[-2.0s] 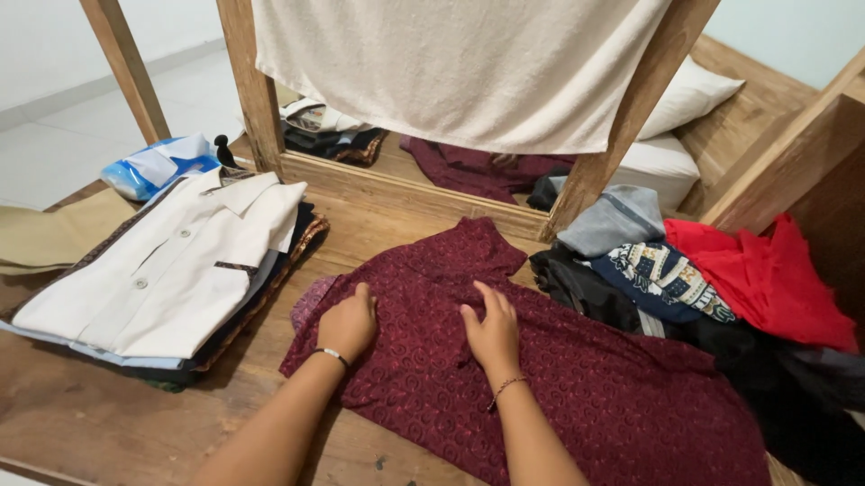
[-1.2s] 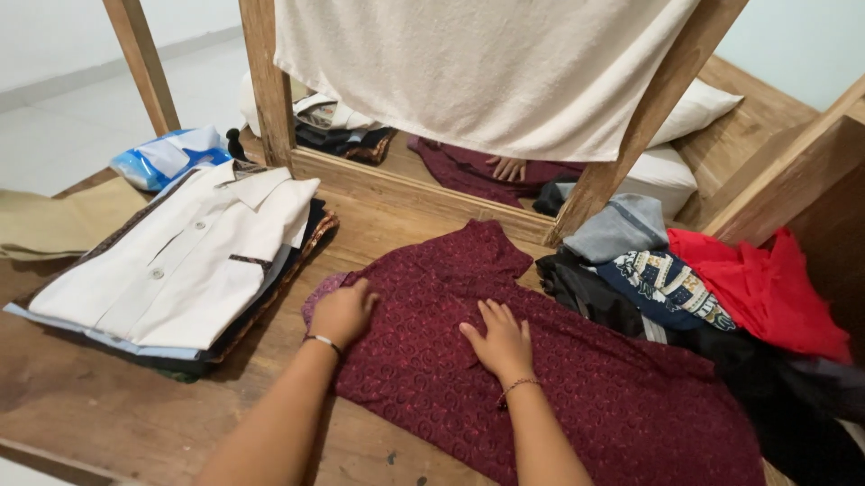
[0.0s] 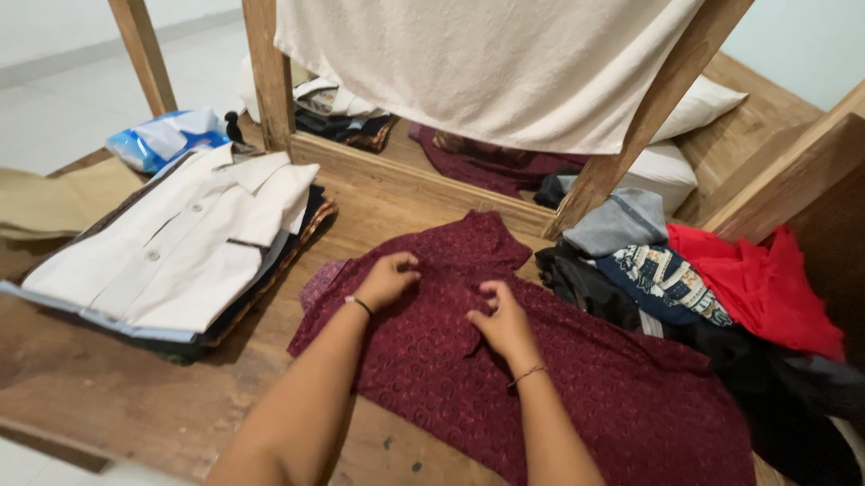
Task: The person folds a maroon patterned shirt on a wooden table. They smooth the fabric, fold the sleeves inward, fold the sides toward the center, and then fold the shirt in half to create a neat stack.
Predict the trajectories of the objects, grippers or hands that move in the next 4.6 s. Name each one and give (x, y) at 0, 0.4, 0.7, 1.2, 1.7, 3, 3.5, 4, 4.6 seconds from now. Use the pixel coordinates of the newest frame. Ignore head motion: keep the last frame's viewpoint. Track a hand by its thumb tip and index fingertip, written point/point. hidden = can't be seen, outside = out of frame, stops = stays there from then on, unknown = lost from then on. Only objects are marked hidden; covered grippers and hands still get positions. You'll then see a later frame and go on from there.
maroon patterned shirt: (527, 364) (520, 371) (519, 369) (520, 361) (510, 363) (477, 380) (450, 416) (465, 387) (474, 374)
left hand: (417, 280)/(419, 267) (383, 294)/(391, 285) (361, 312)/(372, 323) (428, 340)/(440, 303) (413, 310)/(401, 282) (300, 416)/(317, 400) (302, 463)/(324, 413) (415, 314)/(419, 284) (381, 276)/(377, 265)
right hand: (470, 317)/(482, 291) (447, 350)/(444, 293) (438, 367)/(425, 349) (425, 333)/(438, 309) (524, 334)/(538, 319) outside outside (550, 406)/(551, 369) (651, 392)/(651, 351)

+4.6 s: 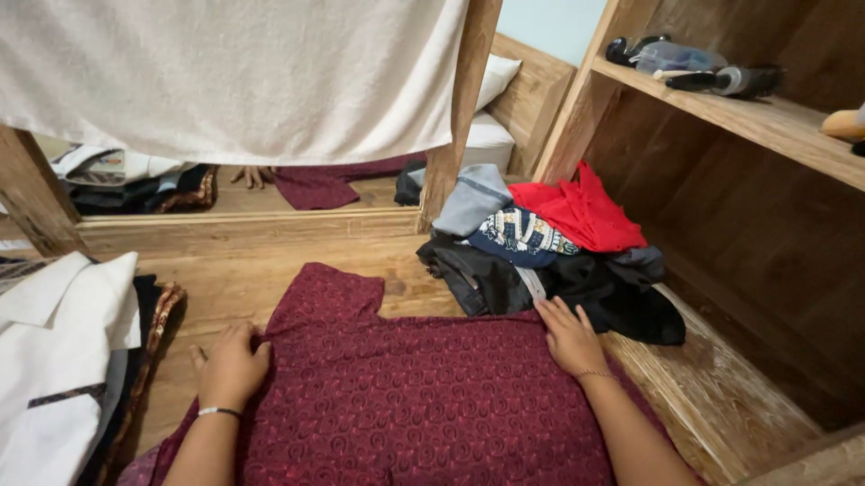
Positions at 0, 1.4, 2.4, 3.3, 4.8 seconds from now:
maroon patterned shirt: (406, 398) (412, 483) (421, 436) (420, 426) (418, 429)
left hand: (266, 348)/(256, 339) (224, 485)/(229, 480) (266, 456)/(269, 431) (261, 460)/(269, 421) (320, 461)/(314, 404)
right hand: (552, 335)/(539, 301) (613, 425)/(610, 424) (557, 346)/(566, 315) (345, 361)/(353, 327) (355, 446)/(357, 395)

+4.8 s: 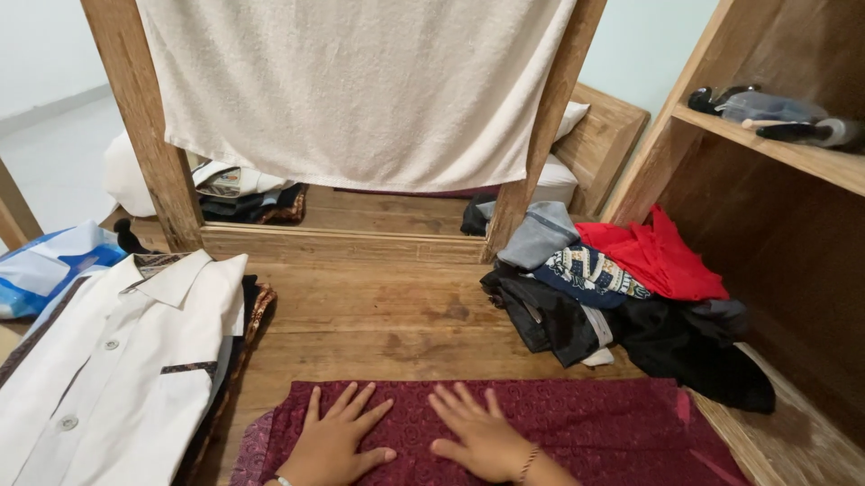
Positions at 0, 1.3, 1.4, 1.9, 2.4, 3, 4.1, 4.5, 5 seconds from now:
maroon patterned shirt: (487, 439) (478, 468) (493, 474) (523, 474) (527, 468) (528, 467) (504, 425) stops
left hand: (394, 455)/(389, 402) (362, 408)/(347, 373) (364, 409)/(353, 375) outside (346, 457)/(342, 453) (348, 453)/(338, 390) (423, 445)/(441, 418) (429, 453)/(445, 421) (425, 449)/(449, 420)
right hand: (432, 443)/(430, 398) (650, 391)/(671, 380) (647, 389)/(662, 370) outside (453, 412)/(449, 407) (452, 440)/(440, 403) (464, 411)/(466, 372) (559, 387)/(572, 359) (671, 403)/(717, 409)

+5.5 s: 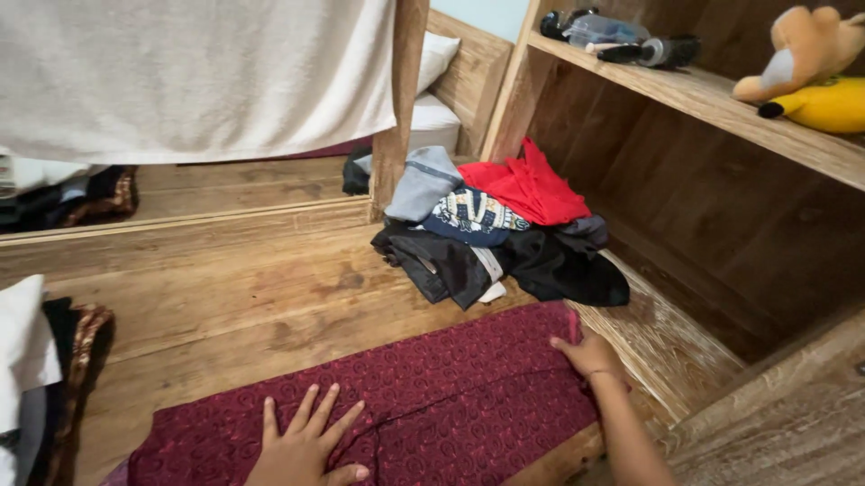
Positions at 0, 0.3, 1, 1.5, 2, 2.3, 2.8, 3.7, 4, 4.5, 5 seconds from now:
maroon patterned shirt: (385, 412) (382, 417) (337, 464) outside (277, 469) (303, 452) (329, 448) (343, 458) stops
left hand: (368, 472)/(360, 405) (364, 470)/(357, 403) (145, 385)/(162, 361) (124, 392)/(131, 376) (301, 444)/(286, 388) (259, 402)/(240, 390) (211, 405)/(199, 413) (216, 434)/(209, 419) outside/(194, 470) outside outside
right hand: (552, 342)/(573, 336) (579, 328)/(569, 327) (402, 327)/(392, 300) (224, 454)/(204, 418) (309, 475)/(296, 420) (334, 453)/(314, 403) (363, 418)/(338, 385) stops

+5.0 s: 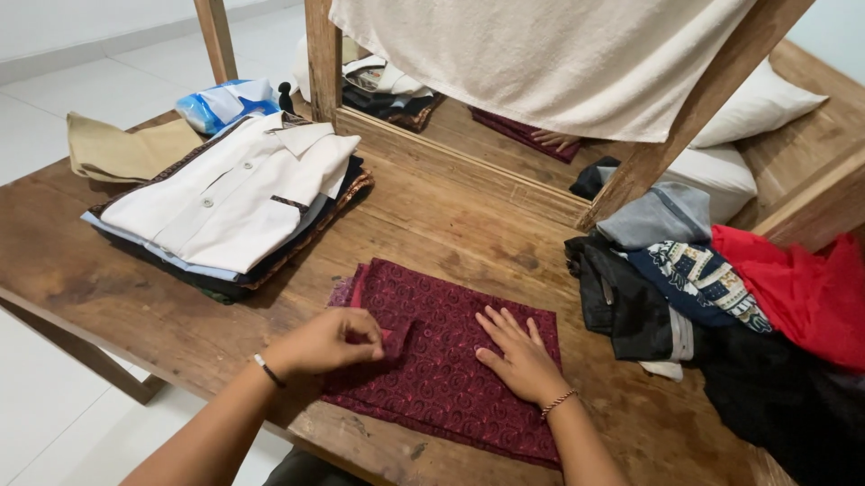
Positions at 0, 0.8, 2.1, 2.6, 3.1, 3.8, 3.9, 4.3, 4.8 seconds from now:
maroon patterned shirt: (443, 360) (440, 359) (449, 354) (443, 358) (446, 360) (442, 362) (444, 360) (443, 351) (439, 340)
left hand: (376, 345)/(374, 351) (352, 316)/(350, 313) (449, 330)/(463, 307) (433, 296)/(437, 275) (371, 372)/(393, 336) (347, 323)/(358, 283) (361, 314)/(365, 272) (497, 346)/(502, 306) (458, 318)/(464, 286)
right hand: (476, 351)/(478, 317) (477, 349)/(480, 313) (543, 313)/(545, 315) (492, 337)/(500, 306) (488, 342)/(495, 313) (487, 344)/(494, 315) (486, 344)/(493, 316) (492, 336)/(498, 310) (488, 334)/(501, 307)

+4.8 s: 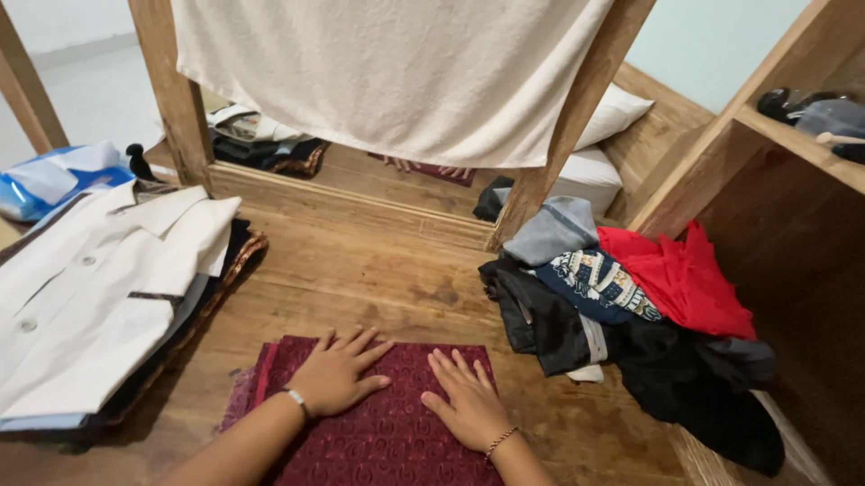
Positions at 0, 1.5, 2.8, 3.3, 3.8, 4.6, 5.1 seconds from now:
maroon patterned shirt: (372, 412) (391, 408) hidden (395, 449) (426, 420) (368, 434) (365, 434)
left hand: (387, 382)/(388, 342) (345, 394)/(347, 337) (322, 346)/(300, 290) (337, 352)/(329, 296) (384, 459)/(403, 398) outside/(349, 423) outside
right hand: (423, 392)/(431, 356) (466, 451)/(477, 396) unknown

